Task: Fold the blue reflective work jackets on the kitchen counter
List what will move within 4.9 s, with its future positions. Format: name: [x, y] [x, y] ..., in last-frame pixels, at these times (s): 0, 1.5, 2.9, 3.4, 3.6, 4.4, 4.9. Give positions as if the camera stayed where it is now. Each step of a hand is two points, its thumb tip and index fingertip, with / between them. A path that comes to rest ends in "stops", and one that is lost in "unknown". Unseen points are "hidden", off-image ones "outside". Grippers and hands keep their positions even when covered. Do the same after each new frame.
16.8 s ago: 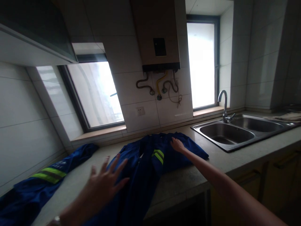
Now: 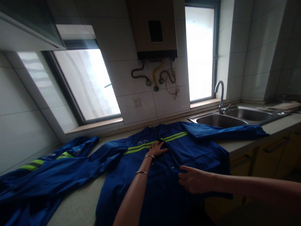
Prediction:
left hand: [168, 149]/[164, 143] [156, 142]/[158, 141] [156, 138]/[157, 138] stops
right hand: [188, 188]/[192, 190] [183, 197]/[181, 199] [161, 139]/[159, 139] [160, 139]/[159, 137] [160, 139]/[160, 139] stops

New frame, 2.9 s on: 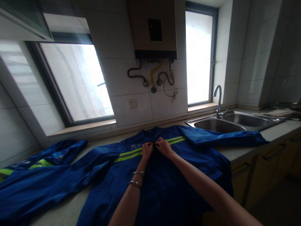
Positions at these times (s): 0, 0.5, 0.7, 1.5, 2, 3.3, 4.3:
right hand: [157, 145]/[155, 145] [156, 145]/[155, 143] [156, 145]/[156, 145] [157, 146]/[157, 146] [156, 147]/[156, 147] [157, 142]/[156, 142] [161, 136]/[163, 134]

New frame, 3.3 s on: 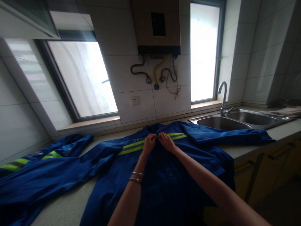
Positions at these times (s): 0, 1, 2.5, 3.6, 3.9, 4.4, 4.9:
left hand: [155, 137]/[157, 136] [155, 137]/[157, 135] [160, 147]/[157, 150] [162, 144]/[158, 149] [162, 145]/[158, 150] [167, 156]/[162, 164] [170, 167]/[163, 174]
right hand: [159, 138]/[159, 138] [164, 133]/[165, 130] [163, 150]/[163, 152] [164, 147]/[164, 147] [172, 172]/[169, 174] [174, 176]/[173, 179] [172, 174]/[172, 173]

